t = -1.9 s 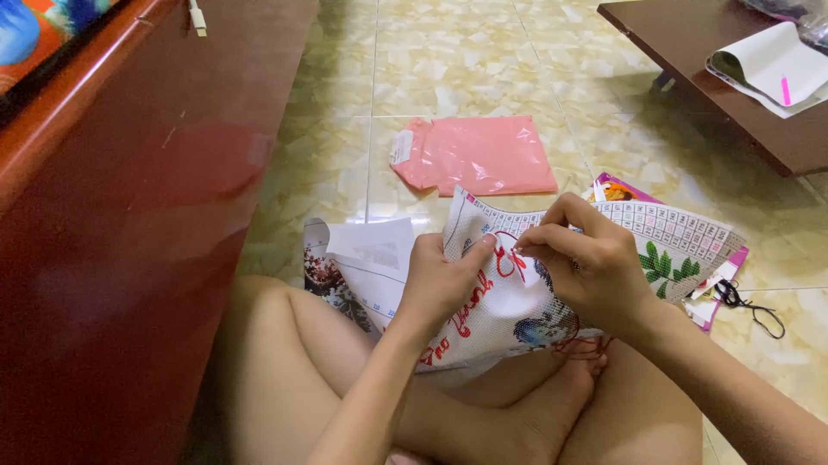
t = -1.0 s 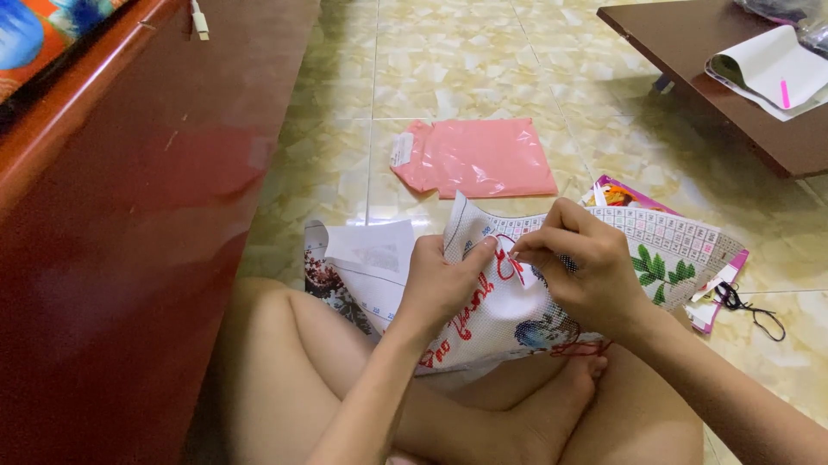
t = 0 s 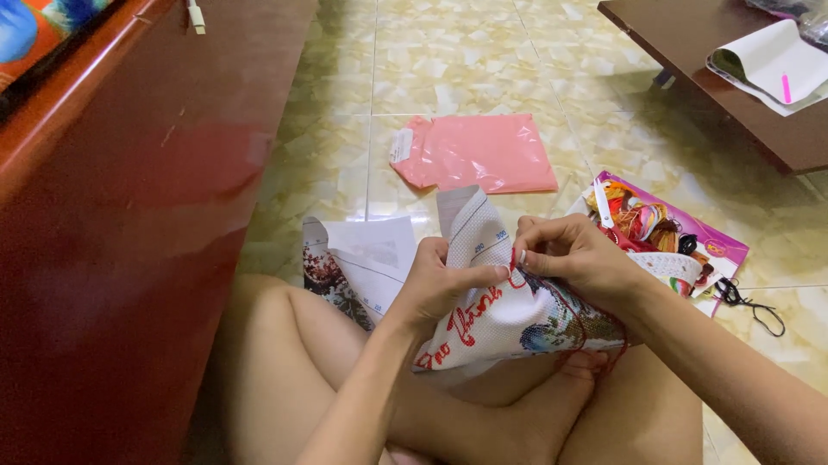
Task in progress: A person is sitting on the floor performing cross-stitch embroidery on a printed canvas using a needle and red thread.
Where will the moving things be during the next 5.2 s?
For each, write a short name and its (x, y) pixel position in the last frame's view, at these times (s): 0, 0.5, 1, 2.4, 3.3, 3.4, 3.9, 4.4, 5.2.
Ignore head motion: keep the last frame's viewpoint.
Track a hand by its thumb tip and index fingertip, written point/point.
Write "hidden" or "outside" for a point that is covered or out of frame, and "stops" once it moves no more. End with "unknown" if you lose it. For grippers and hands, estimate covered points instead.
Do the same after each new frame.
printed cross-stitch canvas: (515, 307) (515, 309) (515, 311) (514, 310) (510, 299) (507, 300) (480, 286) (450, 278) (505, 286)
needle with red thread: (514, 261) (512, 260) (514, 261) (510, 261) (490, 245) (493, 244) (536, 233) (677, 248) (496, 246)
left hand: (505, 266)/(497, 254) (504, 270)/(497, 258) (507, 270)/(497, 258) (506, 272)/(495, 262) (501, 248)/(481, 245) (503, 249)/(482, 246) (429, 244)/(414, 242) (397, 224)/(384, 234) (482, 239)/(478, 236)
right hand: (514, 260)/(512, 265) (513, 264)/(515, 266) (515, 264)/(516, 269) (514, 269)/(515, 269) (490, 243)/(491, 238) (493, 227)/(496, 242) (547, 196)/(531, 193) (684, 241)/(682, 240) (497, 259)/(496, 252)

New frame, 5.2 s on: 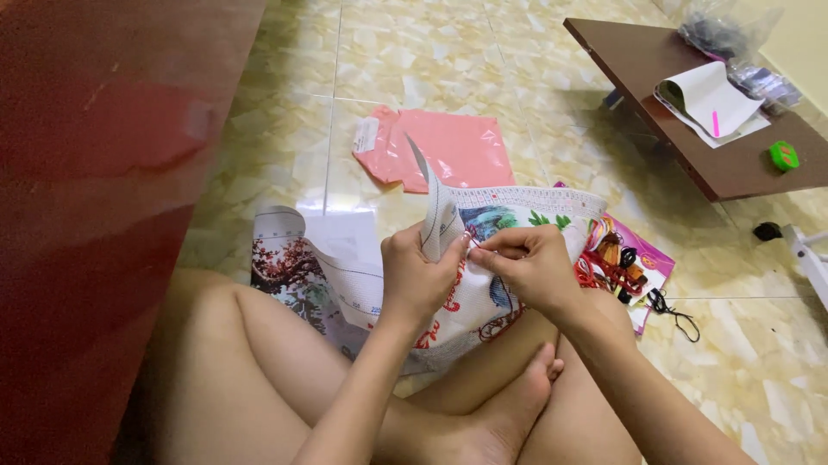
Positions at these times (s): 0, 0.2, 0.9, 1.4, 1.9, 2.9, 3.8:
printed cross-stitch canvas: (481, 291) (487, 282) (486, 274) (477, 278) (482, 280) (487, 294) (491, 295)
needle with red thread: (474, 248) (486, 243) (493, 268) (482, 260) (516, 241) (482, 240) (484, 241)
left hand: (462, 240)/(458, 237) (463, 241)/(454, 234) (462, 239)/(454, 230) (444, 235)/(434, 228) (459, 240)/(437, 233) (484, 260)/(448, 241) (488, 259)/(452, 240)
right hand: (474, 262)/(473, 254) (493, 253)/(494, 255) (494, 276)/(501, 286) (478, 267)/(488, 280) (516, 244)/(520, 254) (486, 232)/(483, 237) (495, 234)/(489, 241)

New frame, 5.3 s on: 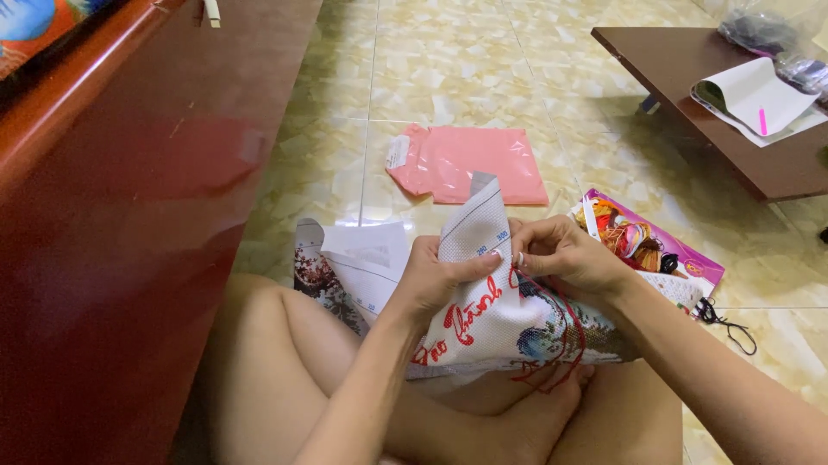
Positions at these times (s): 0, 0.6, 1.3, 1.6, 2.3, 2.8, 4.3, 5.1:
printed cross-stitch canvas: (508, 314) (510, 314) (511, 316) (510, 315) (501, 301) (504, 307) (503, 290) (503, 300)
needle with red thread: (515, 262) (518, 262) (518, 262) (515, 262) (494, 237) (489, 244) (502, 261) (508, 238)
left hand: (503, 256)/(488, 253) (507, 252)/(493, 249) (508, 254)/(491, 251) (505, 256)/(490, 254) (478, 237)/(464, 245) (485, 244)/(471, 252) (468, 226)/(465, 238) (490, 254)/(474, 263)
right hand: (512, 270)/(515, 264) (511, 265)/(514, 263) (508, 266)/(511, 264) (512, 272)/(519, 272) (513, 248)/(491, 219) (484, 238)/(490, 249) (508, 272)/(509, 273) (514, 244)/(512, 248)

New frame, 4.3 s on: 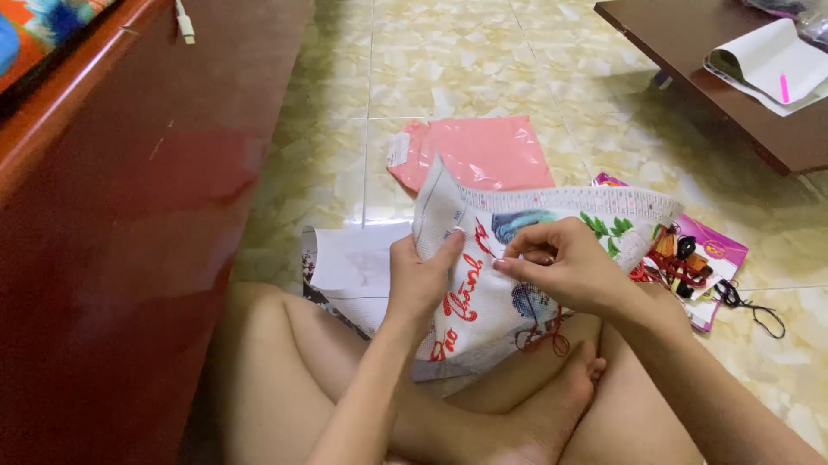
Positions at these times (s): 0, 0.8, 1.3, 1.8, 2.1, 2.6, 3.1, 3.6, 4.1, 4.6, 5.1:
printed cross-stitch canvas: (501, 291) (502, 300) (503, 304) (504, 306) (503, 305) (503, 304) (505, 305) stops
needle with red thread: (498, 261) (501, 238) (503, 258) (501, 259) (500, 260) (500, 260) (501, 260) (502, 259) (502, 260) (503, 261) (497, 265)
left hand: (461, 228)/(460, 240) (485, 254)/(471, 264) (484, 251)/(475, 266) (483, 252)/(474, 274) (482, 248)/(477, 268) (485, 247)/(478, 269) stops
right hand: (504, 272)/(506, 273) (507, 243)/(506, 247) (510, 253)/(506, 255) (512, 252)/(505, 256) (509, 254)/(504, 257) (509, 255)/(504, 260) (510, 254)/(504, 256) (513, 256)/(508, 260) (511, 257)/(507, 260) (512, 258)/(507, 259) (507, 258)/(498, 260)

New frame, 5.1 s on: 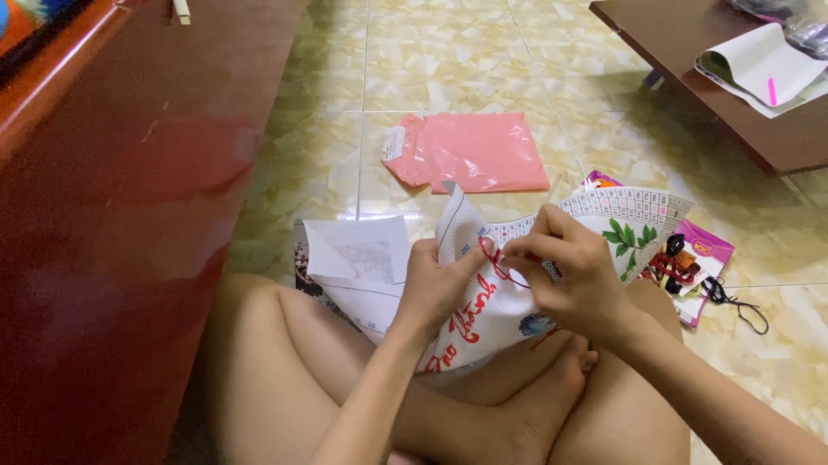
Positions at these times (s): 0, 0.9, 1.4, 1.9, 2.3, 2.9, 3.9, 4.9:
printed cross-stitch canvas: (510, 302) (510, 312) (512, 312) (513, 313) (512, 314) (513, 313) (506, 304) (438, 270)
needle with red thread: (499, 257) (515, 266) (518, 266) (517, 268) (517, 269) (516, 269) (482, 250) (653, 267)
left hand: (491, 241)/(483, 261) (506, 276)/(492, 266) (509, 276)/(498, 268) (512, 278)/(500, 271) (509, 277)/(494, 269) (512, 276)/(494, 268) (483, 242)/(451, 249) (351, 213)/(352, 228)
right hand: (510, 251)/(501, 253) (519, 267)/(516, 263) (518, 271)/(517, 270) (516, 274)/(515, 270) (518, 276)/(515, 269) (517, 272)/(515, 266) (486, 270)/(487, 240) (661, 259)/(652, 255)

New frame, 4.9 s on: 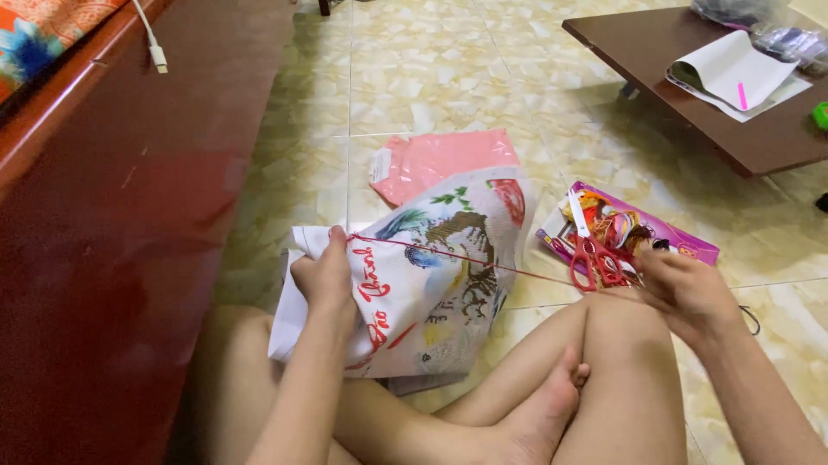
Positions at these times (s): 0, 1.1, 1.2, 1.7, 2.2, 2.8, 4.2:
printed cross-stitch canvas: (427, 284) (480, 308) (480, 309) (462, 269) (464, 280) (477, 321) (487, 305)
needle with red thread: (638, 269) (457, 274) (458, 279) (528, 272) (555, 279) (470, 291) (480, 240)
left hand: (337, 234)/(339, 248) (455, 276)/(434, 269) (461, 274)/(440, 269) (405, 248)/(384, 245) (403, 267)/(398, 254) (445, 291)/(431, 284) (457, 278)/(430, 269)
right hand: (645, 260)/(636, 257) (462, 283)/(468, 272) (467, 285)/(472, 276) (525, 278)/(543, 312) (565, 286)/(568, 258) (478, 311)/(482, 295) (491, 234)/(481, 243)

